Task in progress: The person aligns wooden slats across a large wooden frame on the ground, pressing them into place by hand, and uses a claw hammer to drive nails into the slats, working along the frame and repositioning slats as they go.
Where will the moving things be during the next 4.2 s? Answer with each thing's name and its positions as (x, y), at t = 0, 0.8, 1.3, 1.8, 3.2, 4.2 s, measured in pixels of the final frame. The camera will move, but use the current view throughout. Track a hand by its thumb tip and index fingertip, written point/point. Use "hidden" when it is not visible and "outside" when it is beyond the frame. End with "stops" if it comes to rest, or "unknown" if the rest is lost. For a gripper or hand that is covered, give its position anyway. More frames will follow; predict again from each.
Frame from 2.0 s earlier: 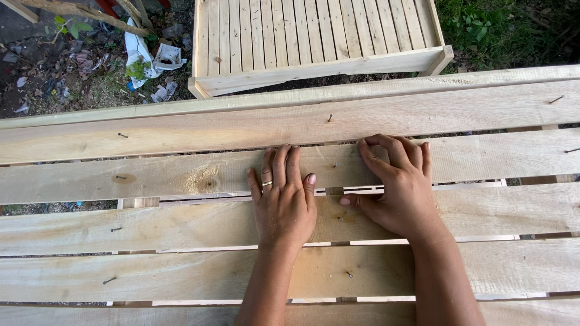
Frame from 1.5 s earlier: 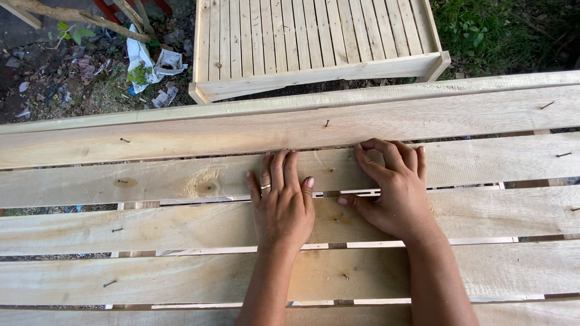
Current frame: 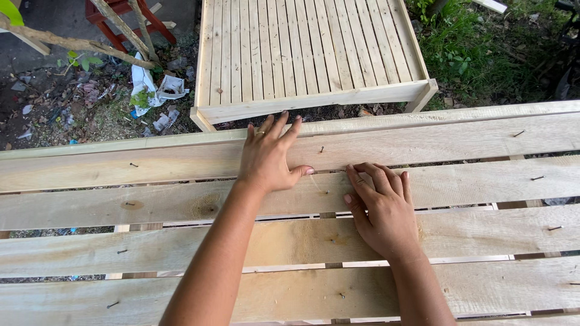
left hand: (313, 171)/(303, 117) (312, 166)/(299, 114) (306, 288)/(284, 248) (304, 276)/(285, 237) outside outside
right hand: (347, 197)/(350, 167) (349, 200)/(353, 182) (349, 194)/(353, 179) (382, 313)/(384, 276) outside outside

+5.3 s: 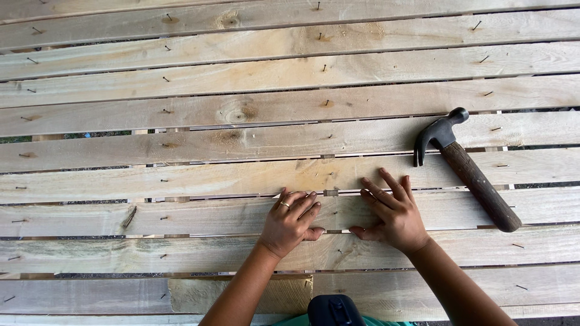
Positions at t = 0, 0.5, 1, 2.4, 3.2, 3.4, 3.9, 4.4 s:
claw hammer with wooden handle: (463, 165) (463, 165) (463, 165) (463, 165) (463, 165) (463, 165) (459, 161) (385, 280)
left hand: (324, 234)/(317, 205) (322, 229)/(314, 205) (311, 186)/(301, 159) (322, 194)/(301, 161) (334, 223)/(314, 188) (334, 221)/(315, 186) (334, 218)/(315, 183) (306, 211)/(295, 181)
right hand: (352, 232)/(362, 196) (353, 227)/(364, 193) (354, 213)/(363, 191) (341, 197)/(355, 159) (341, 189)/(354, 152) (390, 161)/(400, 137) (442, 164)/(466, 167) (379, 300)/(380, 292)

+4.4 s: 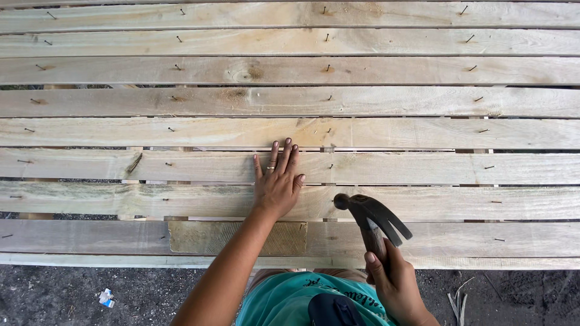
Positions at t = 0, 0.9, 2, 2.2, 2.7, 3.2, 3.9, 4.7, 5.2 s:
claw hammer with wooden handle: (374, 240) (375, 243) (381, 222) (410, 260) (371, 235) (379, 201) (379, 207) (377, 208) (374, 205)
left hand: (303, 175)/(294, 147) (305, 172)/(297, 144) (303, 172)/(295, 143) (304, 174)/(296, 145) (306, 176)/(298, 146) (303, 177)/(296, 147) (314, 157)/(303, 128) (311, 157)/(302, 131) (310, 155)/(299, 126)
right hand: (368, 253)/(369, 250) (376, 239)/(362, 245) (375, 238)/(386, 234) (384, 256)/(382, 247) (363, 243)/(379, 241) (372, 213)/(381, 217) (372, 219)/(379, 219) (368, 219)/(377, 223) (355, 217)/(359, 209)

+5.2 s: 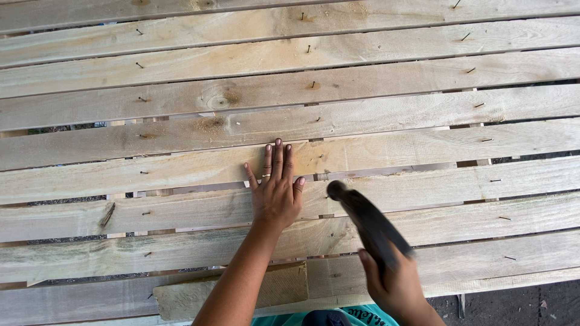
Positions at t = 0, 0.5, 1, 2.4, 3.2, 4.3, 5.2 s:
claw hammer with wooden handle: (377, 240) (364, 220) (376, 216) (416, 262) (457, 149) stops
left hand: (301, 176)/(286, 146) (301, 175)/(290, 145) (299, 175)/(289, 145) (295, 171)/(286, 141) (294, 173)/(284, 143) (309, 165)/(291, 146) (307, 166)/(295, 148)
right hand: (358, 251)/(361, 240) (367, 241)/(375, 243) (378, 239)/(388, 236) (403, 270)/(403, 252) (446, 157)/(470, 144) (343, 164)/(350, 142) (343, 163)/(349, 142)

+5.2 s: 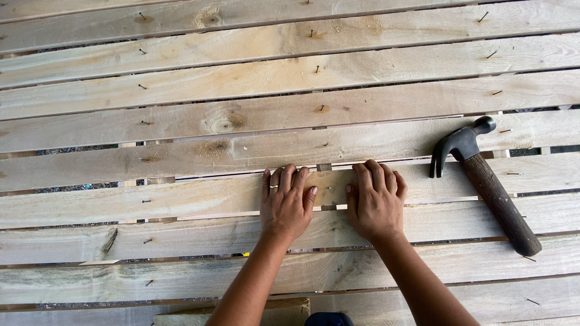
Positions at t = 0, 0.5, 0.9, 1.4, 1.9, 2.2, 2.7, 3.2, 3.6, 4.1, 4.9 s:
claw hammer with wooden handle: (483, 177) (483, 177) (483, 177) (423, 208) (458, 240) (394, 198) (387, 215) (364, 201) (490, 125) (490, 119) (490, 119)
left hand: (315, 189)/(303, 169) (315, 188)/(303, 169) (315, 184)/(304, 166) (309, 182)/(306, 166) (310, 182)/(307, 166) (312, 181)/(308, 165) (309, 181)/(307, 164) (310, 184)/(310, 169) (307, 187)/(301, 161) (312, 157)/(298, 127) (319, 167)/(300, 135)
right hand: (353, 187)/(359, 164) (352, 188)/(359, 165) (456, 187)/(497, 169) (423, 225)/(410, 223) (422, 250)/(411, 237) (389, 219)/(388, 225) (380, 215)/(376, 193) (368, 211)/(380, 223) (468, 133)/(500, 137) (337, 166)/(350, 124) (339, 171)/(350, 128)

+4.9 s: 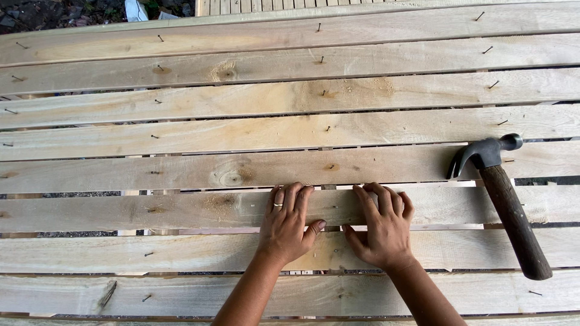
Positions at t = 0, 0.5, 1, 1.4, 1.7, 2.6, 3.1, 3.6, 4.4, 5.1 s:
claw hammer with wooden handle: (500, 190) (500, 190) (500, 190) (500, 190) (499, 185) (363, 233) (384, 222) (376, 227) (433, 134) (432, 138)
left hand: (325, 221)/(307, 187) (325, 218)/(307, 186) (314, 184)/(298, 154) (318, 177)/(305, 147) (318, 176)/(305, 146) (314, 172)/(300, 142) (311, 174)/(299, 144) (310, 170)/(300, 141) (311, 169)/(311, 148) (315, 170)/(308, 154)
right hand: (347, 227)/(359, 185) (346, 227)/(359, 186) (347, 225)/(360, 183) (398, 197)/(413, 173) (481, 197)/(513, 199) (372, 248)/(367, 260) (392, 244)/(394, 254) (385, 251)/(388, 252) (423, 145)/(444, 132) (350, 179)/(364, 150)

